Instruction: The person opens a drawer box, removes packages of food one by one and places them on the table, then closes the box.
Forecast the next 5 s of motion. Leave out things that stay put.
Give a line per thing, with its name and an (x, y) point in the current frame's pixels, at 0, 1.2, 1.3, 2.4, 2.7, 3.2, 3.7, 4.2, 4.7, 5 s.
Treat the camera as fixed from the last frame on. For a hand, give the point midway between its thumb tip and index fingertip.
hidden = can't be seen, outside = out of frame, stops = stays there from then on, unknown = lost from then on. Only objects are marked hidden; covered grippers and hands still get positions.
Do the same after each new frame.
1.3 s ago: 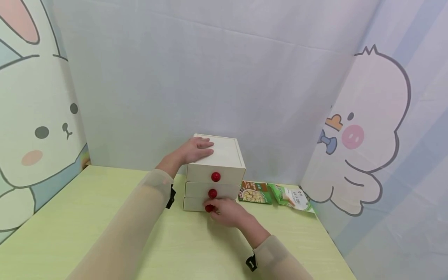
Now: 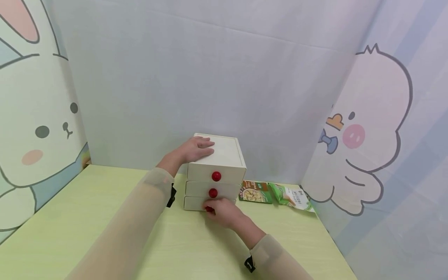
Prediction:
white drawer with red knob: (202, 204) (203, 207) (203, 207) (206, 214) (206, 214) (206, 216) (206, 218) (206, 221) (206, 225) (206, 226)
right hand: (204, 214) (205, 221) (205, 222) (204, 234) (204, 234) (205, 238) (204, 245) (203, 251) (202, 257) (201, 261)

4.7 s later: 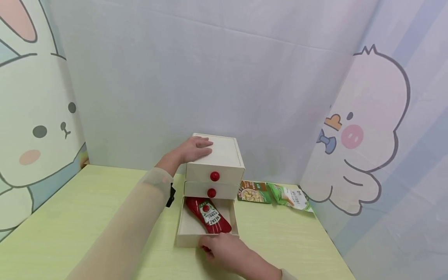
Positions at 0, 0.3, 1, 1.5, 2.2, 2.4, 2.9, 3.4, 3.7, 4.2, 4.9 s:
red Heinz ketchup pouch: (210, 215) (210, 215) (210, 215) (210, 215) (210, 215) (210, 215) (210, 215) (205, 224) (204, 224) (205, 223) (207, 222)
right hand: (200, 258) (200, 261) (198, 270) (198, 277) (196, 276) (196, 257) (198, 225) (198, 225) (198, 226) (199, 223) (200, 222)

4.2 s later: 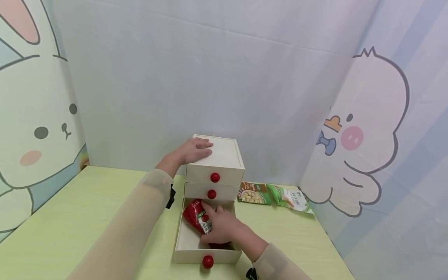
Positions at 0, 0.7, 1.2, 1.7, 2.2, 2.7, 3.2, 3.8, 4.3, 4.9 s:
red Heinz ketchup pouch: (206, 223) (209, 222) (216, 224) (231, 224) (257, 219) (271, 214) (274, 217) (276, 217) (277, 217) (283, 220)
right hand: (199, 224) (201, 223) (208, 226) (226, 227) (251, 222) (266, 216) (271, 220) (274, 222) (273, 221) (256, 216)

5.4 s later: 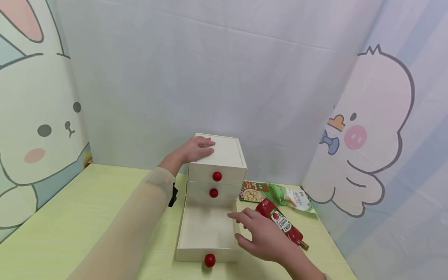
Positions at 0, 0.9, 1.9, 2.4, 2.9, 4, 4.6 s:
white drawer with red knob: (209, 232) (209, 232) (209, 232) (209, 233) (209, 231) (208, 224) (208, 220)
right hand: (231, 230) (209, 267) (202, 277) (202, 275) (202, 272) (205, 257) (205, 246)

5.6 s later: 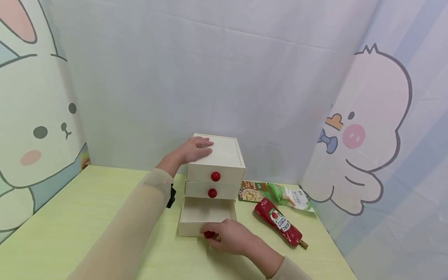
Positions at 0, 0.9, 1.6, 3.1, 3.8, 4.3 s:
white drawer with red knob: (207, 219) (208, 215) (207, 211) (202, 204) stops
right hand: (204, 243) (205, 235) (204, 229) (205, 215) stops

